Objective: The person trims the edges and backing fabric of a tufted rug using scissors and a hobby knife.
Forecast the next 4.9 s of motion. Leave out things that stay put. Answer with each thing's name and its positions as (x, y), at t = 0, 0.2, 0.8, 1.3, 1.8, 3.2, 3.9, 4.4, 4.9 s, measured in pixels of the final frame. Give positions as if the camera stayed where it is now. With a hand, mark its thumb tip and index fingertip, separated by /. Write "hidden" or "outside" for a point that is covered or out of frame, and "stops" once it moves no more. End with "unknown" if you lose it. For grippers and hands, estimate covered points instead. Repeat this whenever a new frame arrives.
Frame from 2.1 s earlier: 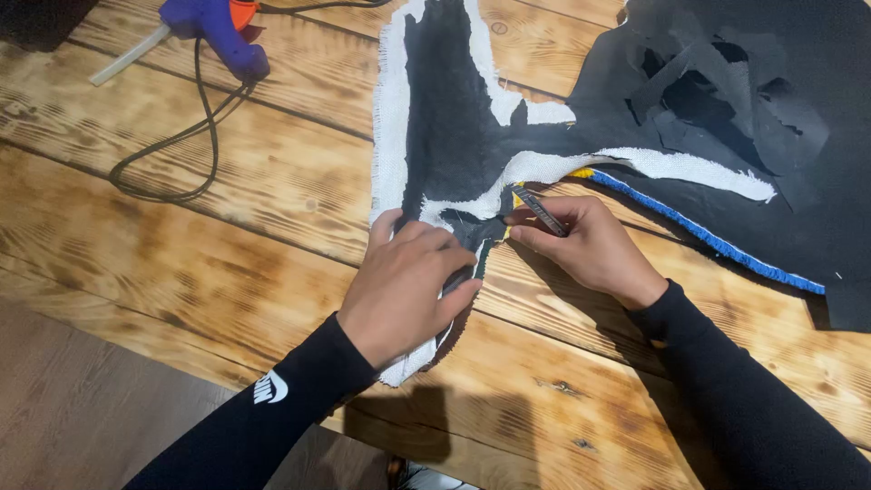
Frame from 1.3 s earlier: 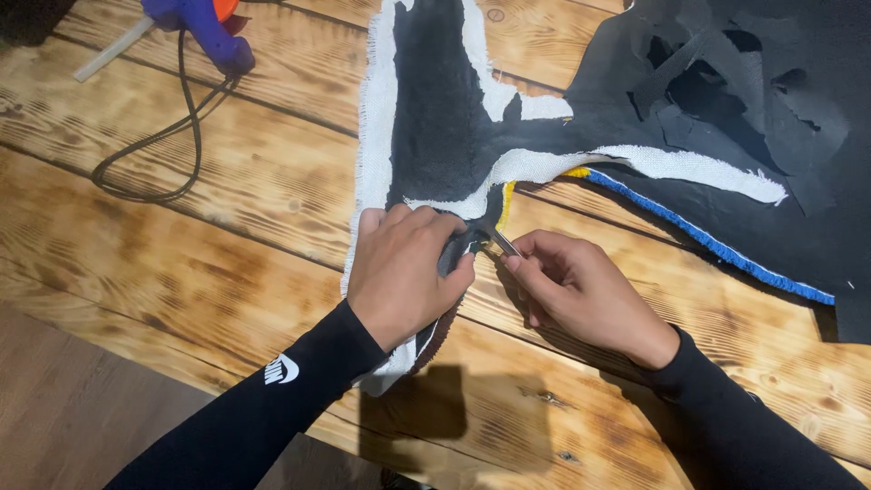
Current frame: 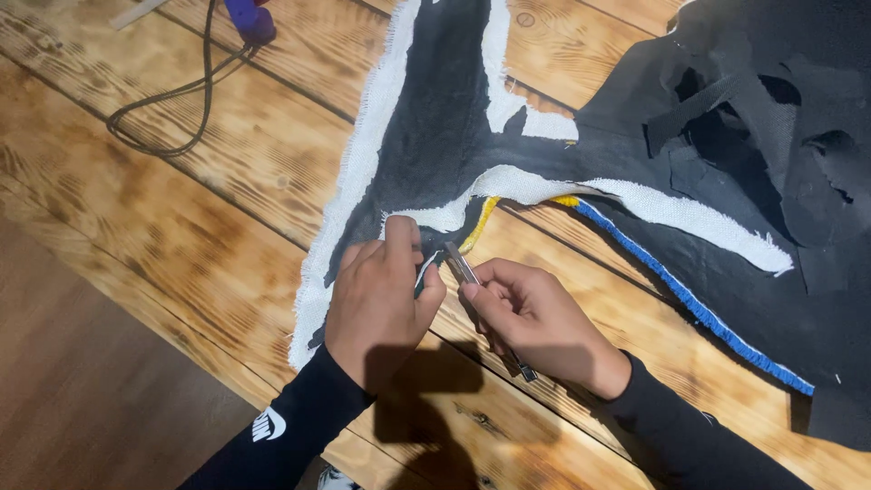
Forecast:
silver hobby knife: (483, 306) (485, 306) (490, 307) (489, 307) (485, 308) (445, 275) (441, 267) stops
right hand: (467, 292)/(465, 310) (469, 293)/(467, 310) (472, 293)/(468, 307) (472, 292)/(466, 305) (470, 289)/(466, 309) (453, 286)/(465, 321) (455, 279)/(473, 315) stops

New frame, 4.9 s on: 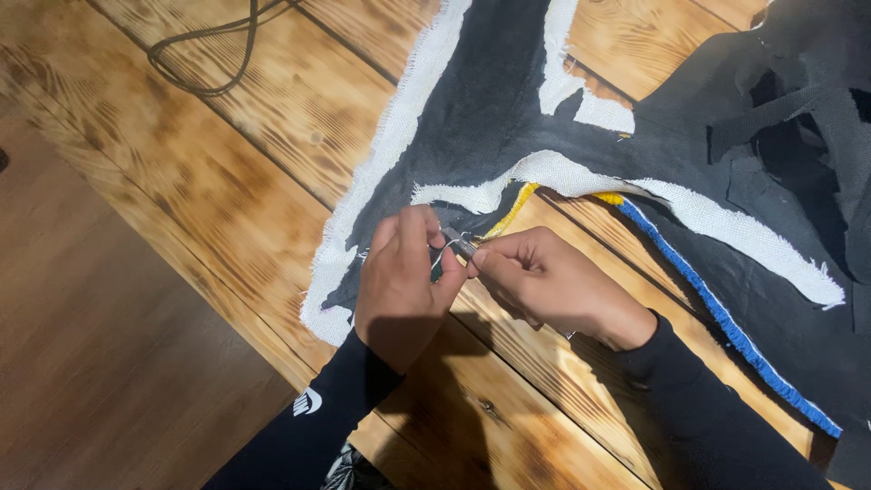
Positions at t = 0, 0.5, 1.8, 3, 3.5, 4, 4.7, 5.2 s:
silver hobby knife: (465, 249) (456, 250) (453, 255) (454, 257) (453, 260) (452, 261) (459, 266) (452, 267)
left hand: (454, 255)/(434, 228) (445, 252)/(424, 224) (446, 257)/(420, 229) (436, 263)/(418, 236) (431, 266)/(416, 234) (432, 271)/(421, 235) (422, 259)/(421, 251) (424, 264)/(418, 255)
right hand: (480, 260)/(488, 299) (469, 259)/(477, 299) (465, 261)/(480, 302) (470, 266)/(469, 298) (472, 269)/(469, 301) (472, 273)/(472, 301) (472, 275)/(465, 302) (462, 279)/(458, 307)

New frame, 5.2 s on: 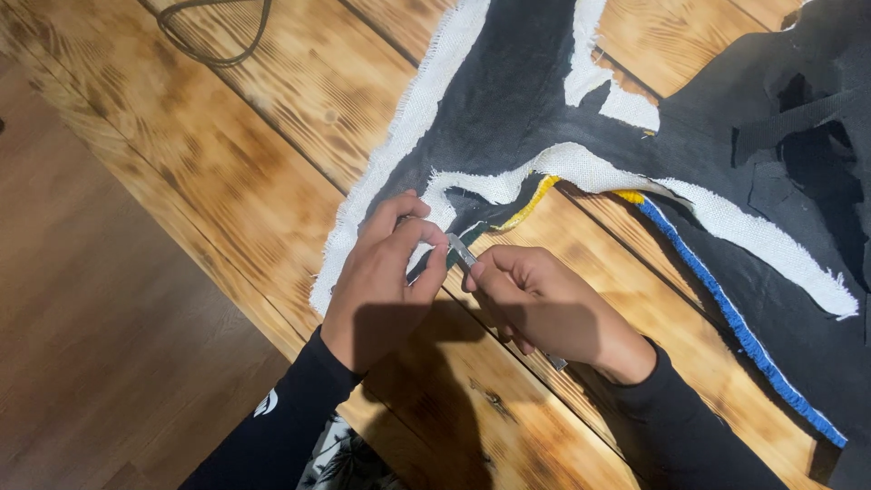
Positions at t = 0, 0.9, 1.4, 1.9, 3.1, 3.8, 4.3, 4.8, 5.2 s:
tufted rug with black backing: (702, 165) (717, 163) (763, 162) (825, 151) (827, 169) (844, 168) (862, 163) (852, 163) (838, 172)
silver hobby knife: (468, 260) (521, 231) (681, 186) (777, 187) (563, 217) (596, 162) (606, 167) (622, 172) (610, 191)
left hand: (439, 256)/(434, 246) (448, 227)/(451, 213) (498, 231)/(493, 198) (488, 215)/(470, 199) (517, 258)/(513, 208) (485, 204)/(519, 163) (489, 170)/(530, 166) (496, 194)/(532, 178) (533, 203)/(531, 194)
right hand: (478, 273)/(473, 301) (497, 240)/(488, 251) (640, 195)/(635, 212) (728, 199)/(741, 188) (531, 249)/(545, 204) (553, 186)/(542, 181) (571, 190)/(592, 153) (577, 176)/(563, 185) (566, 195)/(551, 193)

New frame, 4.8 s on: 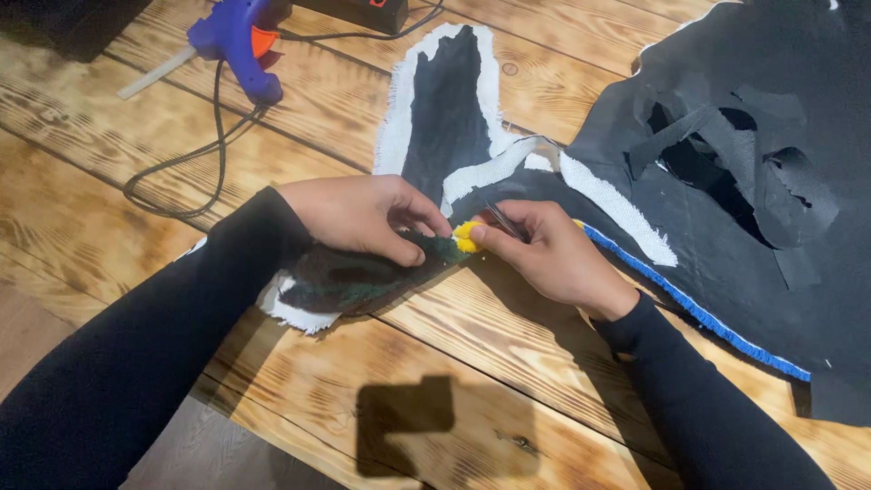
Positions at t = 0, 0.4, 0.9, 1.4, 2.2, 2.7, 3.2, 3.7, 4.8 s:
tufted rug with black backing: (653, 181) (649, 189) (651, 190) (649, 194) (689, 204) (695, 217) (695, 217) (695, 217) (680, 207)
silver hobby knife: (505, 223) (503, 239) (520, 263) (488, 291) (563, 320) (564, 336) stops
silver scissors: hidden hidden hidden hidden hidden hidden outside outside (565, 293)
left hand: (417, 263)/(445, 244) (449, 263)/(448, 256) (458, 281)/(453, 270) (456, 275)/(451, 273) (523, 280)/(509, 265) (858, 271)/(820, 297) (833, 268)/(823, 256) (705, 205)/(697, 204) (478, 295)/(484, 257)
right hand: (475, 234)/(469, 243) (472, 250)/(463, 251) (502, 274)/(500, 269) (488, 307)/(482, 323) (567, 313)/(578, 287) outside outside unknown

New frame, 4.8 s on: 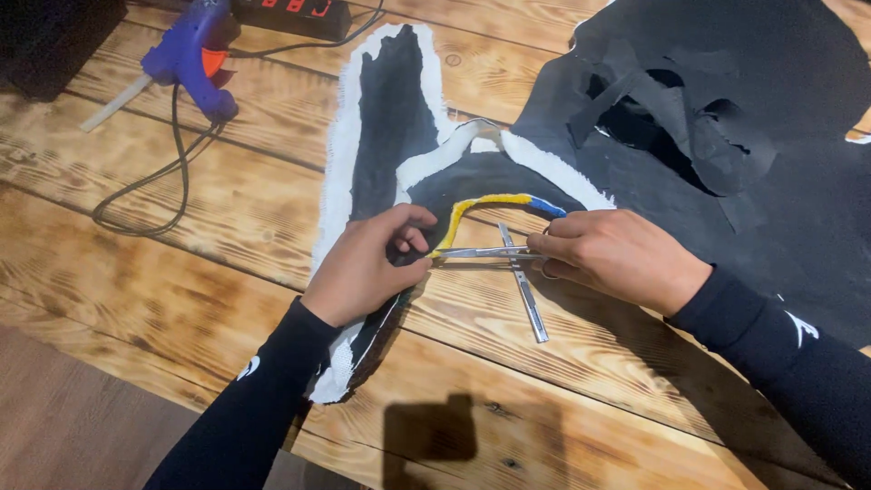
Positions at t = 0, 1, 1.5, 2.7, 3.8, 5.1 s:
tufted rug with black backing: (606, 157) (583, 167) (581, 170) (569, 172) (559, 166) (557, 167)
right hand: (547, 272)/(531, 245) (533, 273)/(518, 240) (529, 291)/(518, 265) (541, 289)/(529, 261) (544, 267)/(522, 241) (544, 276)/(524, 255)

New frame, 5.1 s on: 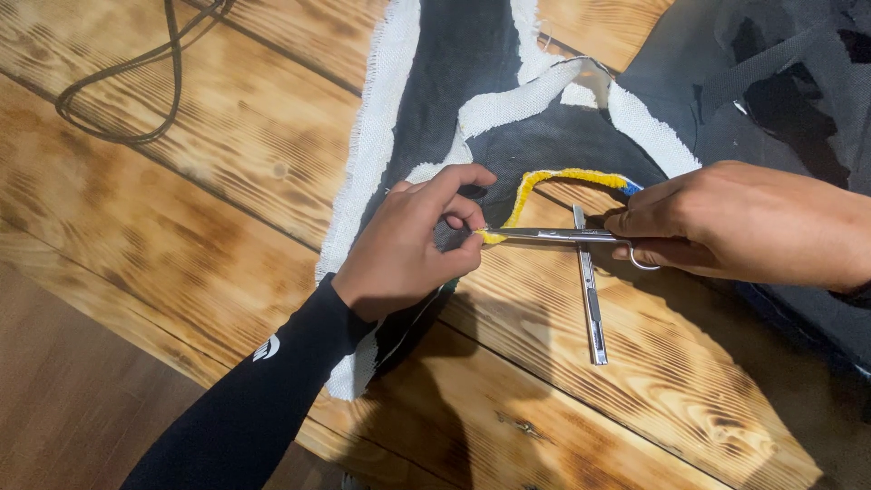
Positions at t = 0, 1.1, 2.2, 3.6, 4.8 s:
tufted rug with black backing: (714, 129) (713, 128) (717, 123) (775, 141) (776, 134)
silver scissors: (578, 235) (578, 243) (591, 236) (541, 416) (541, 416)
left hand: (478, 237)/(489, 180) (475, 240)/(487, 183) (481, 259)/(491, 189) (484, 227)/(496, 191) (501, 257)/(491, 236)
right hand: (632, 269)/(606, 233) (643, 277)/(602, 243) (647, 279)/(618, 231) (520, 326)/(516, 310) (564, 176)/(555, 187)

